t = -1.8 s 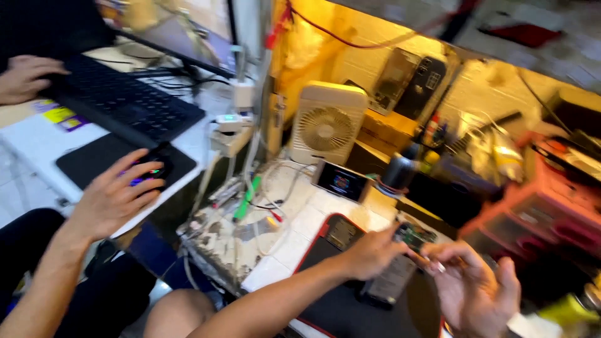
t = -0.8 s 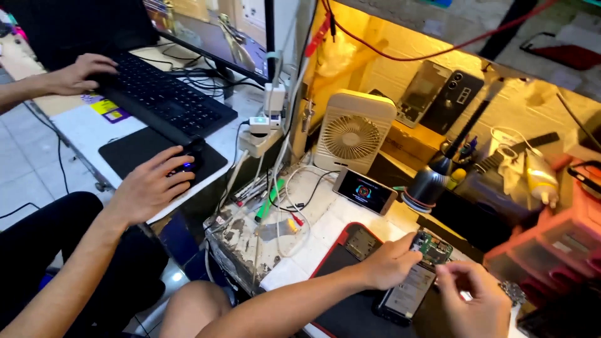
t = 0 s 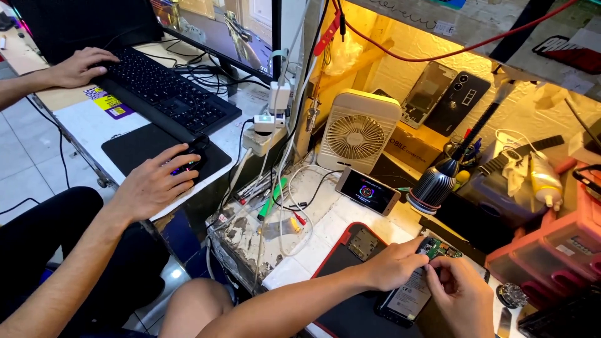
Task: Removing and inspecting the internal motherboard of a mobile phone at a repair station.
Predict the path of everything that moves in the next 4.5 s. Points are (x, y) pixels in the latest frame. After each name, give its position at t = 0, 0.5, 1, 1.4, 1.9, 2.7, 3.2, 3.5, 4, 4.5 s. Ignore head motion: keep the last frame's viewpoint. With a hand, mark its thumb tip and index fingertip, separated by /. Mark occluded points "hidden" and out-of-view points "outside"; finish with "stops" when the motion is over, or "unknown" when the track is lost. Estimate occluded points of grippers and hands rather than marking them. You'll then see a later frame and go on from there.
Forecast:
left hand: (428, 255)/(433, 264) (430, 261)/(433, 267) (428, 264)/(436, 270) (429, 262)/(434, 272) (428, 258)/(427, 269) (427, 257)/(429, 267) (428, 256)/(429, 267) (430, 260)/(432, 264) (440, 274)/(443, 260) (433, 273)/(437, 267)

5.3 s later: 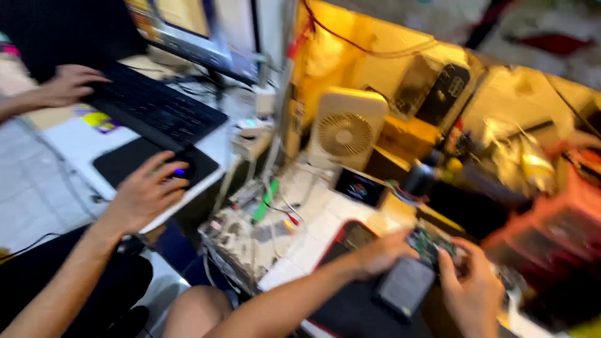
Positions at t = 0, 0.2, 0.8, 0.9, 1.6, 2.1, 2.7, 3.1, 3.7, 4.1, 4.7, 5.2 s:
opened phone with exposed green motherboard: (415, 272) (412, 272) (411, 273) (412, 274) (412, 274) (412, 274) (411, 272) (412, 274) (411, 257) (413, 257) (409, 263) (456, 291)
left hand: (417, 255)/(426, 242) (406, 263)/(423, 241) (409, 266)/(420, 246) (410, 267)/(420, 244) (410, 266)/(420, 244) (410, 266)/(420, 244) (418, 259)/(419, 239) (408, 249)/(419, 234) (406, 233)/(417, 218) (406, 258)/(416, 215) (403, 225)/(423, 250) (413, 245)/(424, 249)
right hand: (442, 254)/(452, 243) (441, 253)/(449, 246) (440, 254)/(447, 245) (441, 254)/(448, 246) (441, 254)/(449, 245) (441, 255)/(449, 245) (441, 252)/(449, 242) (440, 251)/(448, 240) (422, 254)/(426, 243) (428, 252)/(431, 243) (416, 247)/(419, 238) (461, 260)/(458, 250)

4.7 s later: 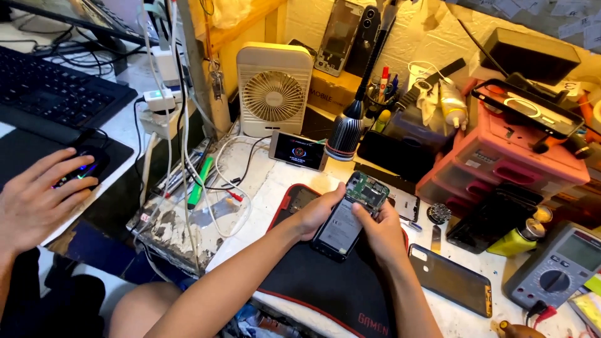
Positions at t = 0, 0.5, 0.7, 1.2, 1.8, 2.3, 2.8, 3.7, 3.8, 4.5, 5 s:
opened phone with exposed green motherboard: (349, 216) (392, 232) (407, 245) (458, 228) (463, 244) (437, 232) (425, 218) (431, 212) (431, 212) (417, 212) (417, 211)
left hand: (340, 181)/(362, 201) (351, 199)/(362, 200) (400, 219)/(410, 220) (468, 224)/(455, 215) (446, 220)/(465, 215) (367, 199)/(371, 196) (378, 223)/(387, 202) (369, 219)/(379, 218) (364, 212)/(386, 202) (381, 191)/(392, 192) (381, 194)/(392, 192)
right hand: (353, 200)/(355, 191) (393, 204)/(390, 195) (389, 215)/(384, 203) (399, 237)/(393, 225) (470, 274)/(449, 245) (443, 239)/(429, 225) (435, 204)/(425, 197) (454, 195)/(437, 192) (453, 195)/(437, 193) (432, 197)/(434, 197) (429, 196)/(439, 190)

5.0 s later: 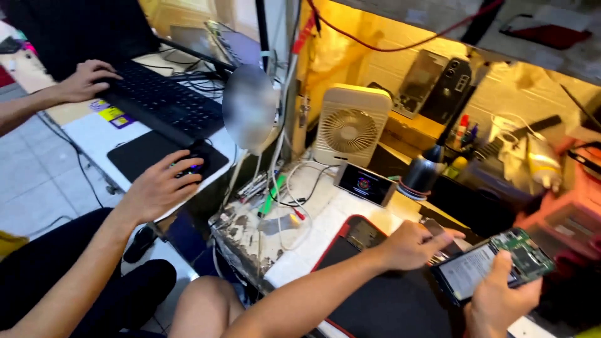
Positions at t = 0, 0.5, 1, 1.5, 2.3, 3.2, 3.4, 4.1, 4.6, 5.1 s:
opened phone with exposed green motherboard: (490, 267) (479, 263) (477, 262) (483, 263) (484, 264) (478, 260) stops
thin flat metal pry tool: (439, 235) (434, 240) (431, 235) (435, 244) (436, 246) (434, 243) (434, 242) (433, 240) (428, 237) (429, 242)
left hand: (450, 237)/(462, 239) (446, 250)/(450, 252) (449, 248)/(447, 250) (451, 253)/(438, 265) (450, 256)/(433, 267) (453, 252)/(448, 261) (452, 250)/(449, 258) (451, 246)/(450, 254) (448, 241)/(452, 247) (451, 248)/(448, 251)
right hand: (507, 253)/(520, 248) (488, 250)/(498, 244) (481, 251)/(481, 254) (488, 250)/(487, 254) (490, 251)/(490, 252) (485, 251)/(480, 255) (476, 250)/(475, 256) (468, 255)/(470, 254) (467, 254)/(465, 253) (466, 243)/(470, 258)

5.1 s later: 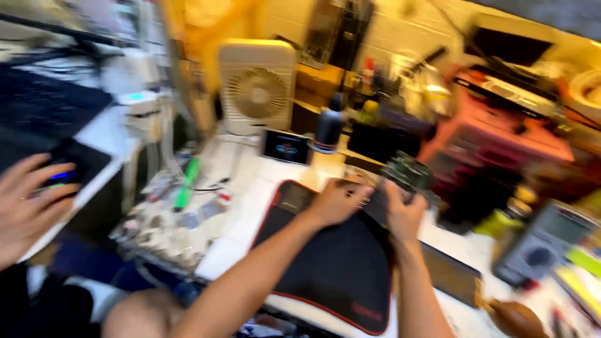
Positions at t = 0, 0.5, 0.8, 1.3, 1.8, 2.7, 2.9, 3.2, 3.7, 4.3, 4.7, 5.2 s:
opened phone with exposed green motherboard: (393, 191) (391, 191) (390, 191) (387, 187) (403, 185) (367, 236) (366, 221) (370, 209) (371, 212) (376, 207) (377, 206) (380, 204)
thin flat metal pry tool: (352, 187) (349, 180) (348, 179) (351, 182) (345, 178) (343, 182) (333, 164) (330, 164) (336, 165) (339, 171) (346, 174) (341, 175)
left hand: (370, 187)/(369, 190) (372, 182)/(370, 186) (372, 176)/(371, 186) (366, 178)/(363, 193) (374, 185)/(373, 190) (367, 199)/(367, 202) (356, 167)/(359, 170) (354, 163)/(358, 164) (350, 163)/(361, 170) (357, 174)/(361, 178) (358, 177)/(366, 184) (366, 174)/(371, 183)
right hand: (383, 179)/(388, 191) (385, 178)/(379, 183) (382, 177)/(375, 181) (379, 177)/(378, 193) (422, 179)/(408, 171) (363, 206)/(355, 213) (366, 199)/(359, 198) (372, 187)/(369, 186) (372, 187)/(371, 189) (379, 185)/(376, 188) (380, 185)/(378, 189) (380, 182)/(380, 185)

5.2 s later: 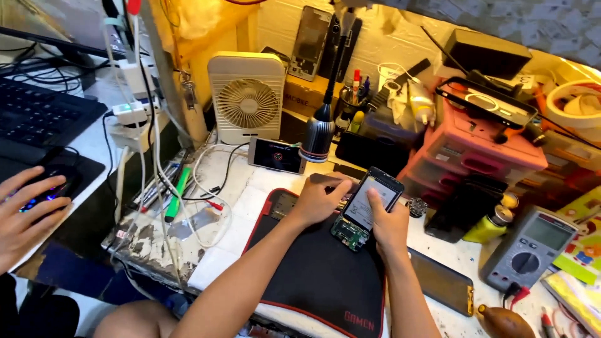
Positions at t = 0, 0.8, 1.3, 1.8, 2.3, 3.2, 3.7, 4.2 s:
left hand: (352, 179)/(357, 188) (355, 187)/(358, 197) (354, 189)/(357, 195) (353, 186)/(354, 194) (354, 186)/(353, 191) (354, 190)/(360, 192) (342, 192)/(341, 188) (349, 196)/(346, 197)
right hand: (367, 187)/(367, 191) (369, 187)/(368, 188) (374, 187)/(369, 191) (380, 185)/(369, 192) (380, 184)/(369, 192) (380, 188)/(377, 207) (388, 189)/(385, 211) (386, 187)/(382, 195)

